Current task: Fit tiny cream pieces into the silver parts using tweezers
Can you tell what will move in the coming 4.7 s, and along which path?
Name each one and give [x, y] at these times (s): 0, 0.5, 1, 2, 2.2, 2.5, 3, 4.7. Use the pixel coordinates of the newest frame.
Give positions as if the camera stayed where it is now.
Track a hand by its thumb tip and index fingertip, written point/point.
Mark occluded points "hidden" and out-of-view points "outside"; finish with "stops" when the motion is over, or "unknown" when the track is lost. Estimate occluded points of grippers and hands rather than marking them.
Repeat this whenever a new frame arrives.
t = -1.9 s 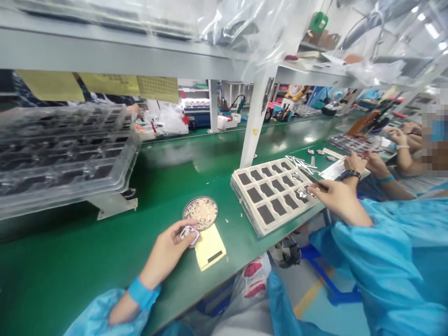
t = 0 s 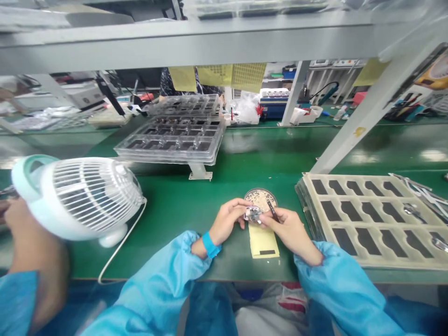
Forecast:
left hand: [249, 207]/[253, 206] [259, 221]/[258, 206] [258, 218]/[258, 205] [261, 219]/[258, 213] [262, 219]/[258, 214] [264, 215]/[261, 212] [255, 217]/[261, 211] [248, 215]/[251, 205]
right hand: [260, 217]/[260, 222] [261, 213]/[264, 224] [262, 212]/[265, 225] [258, 215]/[264, 220] [259, 215]/[264, 219] [261, 212]/[266, 215] [264, 218]/[264, 212] [269, 212]/[269, 205]

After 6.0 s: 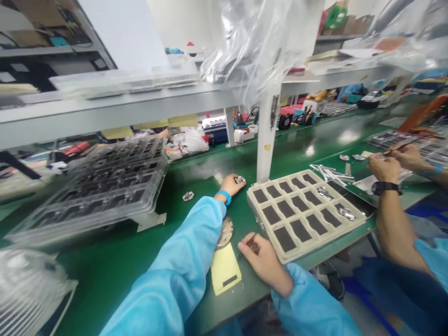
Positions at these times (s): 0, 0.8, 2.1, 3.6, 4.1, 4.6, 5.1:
black tweezers: [251, 245] [235, 264] [244, 258] hidden [328, 185] [242, 251] [234, 256]
silver-purple square casing: [226, 205] [190, 279] [190, 275] [199, 284] [199, 288] [177, 291] [183, 275]
small black and silver module: hidden hidden hidden hidden [320, 194] [227, 259] [217, 262]
right hand: [242, 244]/[244, 250] [227, 276]/[226, 274] [230, 264]/[230, 260] [321, 191]/[336, 197] [316, 192]/[323, 195] [228, 265]/[235, 260] [220, 269]/[223, 270]

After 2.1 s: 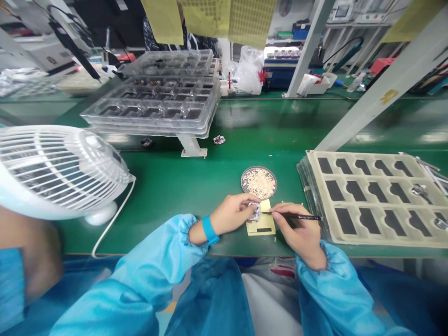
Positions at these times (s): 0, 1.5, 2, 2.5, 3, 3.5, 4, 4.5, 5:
black tweezers: [294, 216] hidden outside [299, 210] [279, 210] [279, 207] [279, 204] [277, 202] [281, 204]
small black and silver module: hidden hidden [447, 186] [278, 210] [258, 208] [258, 205] stops
left hand: [257, 208]/[261, 204] [265, 207]/[258, 201] [267, 209]/[261, 204] [264, 206]/[258, 204] [252, 207]/[261, 196] [257, 214]/[262, 194] [260, 214]/[262, 195] [259, 212]/[264, 195] [262, 211]/[264, 195]
right hand: [274, 215]/[276, 211] [418, 184]/[438, 198] [445, 181]/outside [281, 216]/[284, 214] [262, 215]/[262, 216] [264, 209]/[264, 213] [265, 207]/[267, 215] [265, 206]/[270, 217] [263, 205]/[269, 204]

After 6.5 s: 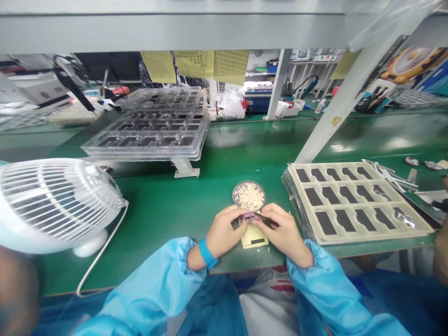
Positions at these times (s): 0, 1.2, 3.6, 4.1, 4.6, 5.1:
black tweezers: [266, 220] [261, 201] [286, 205] [271, 224] [270, 224] [292, 219]
silver-purple square casing: [248, 217] [242, 197] [212, 164] stops
left hand: [247, 220]/[254, 215] [238, 197]/[243, 190] [166, 102]/[161, 95] [247, 220]/[252, 215] [244, 228]/[255, 219] [248, 222]/[246, 213]
right hand: [256, 221]/[255, 220] [252, 203]/[251, 200] [277, 211]/[274, 217] [264, 227]/[263, 227] [261, 230]/[260, 232] [284, 218]/[282, 218]

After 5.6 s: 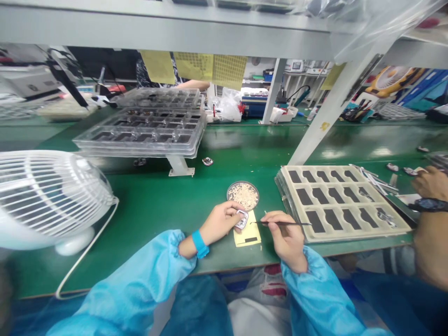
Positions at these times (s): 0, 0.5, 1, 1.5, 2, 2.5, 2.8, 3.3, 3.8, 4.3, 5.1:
black tweezers: [283, 223] [275, 224] [273, 224] [272, 224] [272, 219] [402, 205] [403, 217] [404, 213] [313, 218] [259, 214] [260, 211]
silver-purple square casing: [241, 220] [243, 222] [243, 221] [243, 221] [243, 220] [241, 210] [241, 218] [242, 221] [242, 221] [244, 211] [244, 214]
small black and silver module: hidden hidden hidden hidden hidden hidden [386, 213] [387, 212] [299, 220] [245, 213] [245, 216]
left hand: [248, 215]/[245, 213] [249, 218]/[245, 214] [248, 219]/[246, 214] [247, 217]/[246, 213] [246, 213]/[245, 212] [247, 215]/[240, 200] [249, 215]/[242, 213] [250, 216]/[243, 216] [251, 214]/[245, 218] [243, 223]/[248, 204] [246, 219]/[248, 205]
right hand: [272, 223]/[270, 223] [265, 223]/[261, 222] [261, 223]/[257, 222] [259, 225]/[257, 222] [262, 219]/[260, 221] [389, 201]/[378, 201] [389, 216]/[402, 226] [395, 213]/[400, 214] [304, 219]/[304, 220] [251, 217]/[254, 209] [252, 214]/[256, 213]

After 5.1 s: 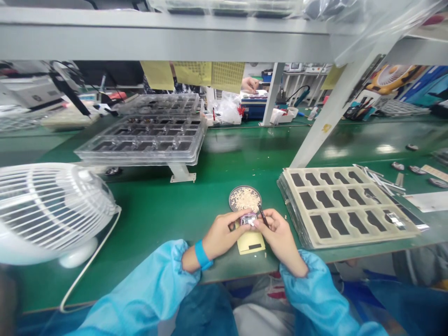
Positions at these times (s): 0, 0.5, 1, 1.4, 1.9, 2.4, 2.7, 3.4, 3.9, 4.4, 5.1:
black tweezers: [264, 217] [261, 217] [263, 222] [263, 221] [261, 225] [259, 202] [265, 206] [284, 206] [281, 221] [274, 227] [285, 230]
silver-purple square casing: [248, 220] [248, 220] [249, 223] [249, 221] [245, 221] [229, 195] [217, 167] [208, 166] stops
silver-purple square casing: hidden hidden hidden hidden hidden hidden hidden hidden [196, 130] [253, 236] [252, 234]
left hand: [249, 226]/[251, 211] [252, 225]/[253, 213] [251, 227]/[253, 218] [247, 224]/[252, 218] [245, 225]/[252, 217] [227, 195]/[229, 187] [225, 172]/[219, 162] unknown
right hand: [255, 221]/[260, 219] [250, 221]/[252, 214] [251, 223]/[254, 220] [252, 224]/[254, 218] [254, 225]/[251, 220] [253, 204]/[252, 206] [259, 210]/[260, 211] [279, 211]/[271, 213] [270, 226]/[271, 222] [267, 232]/[267, 229] [270, 231]/[271, 230]

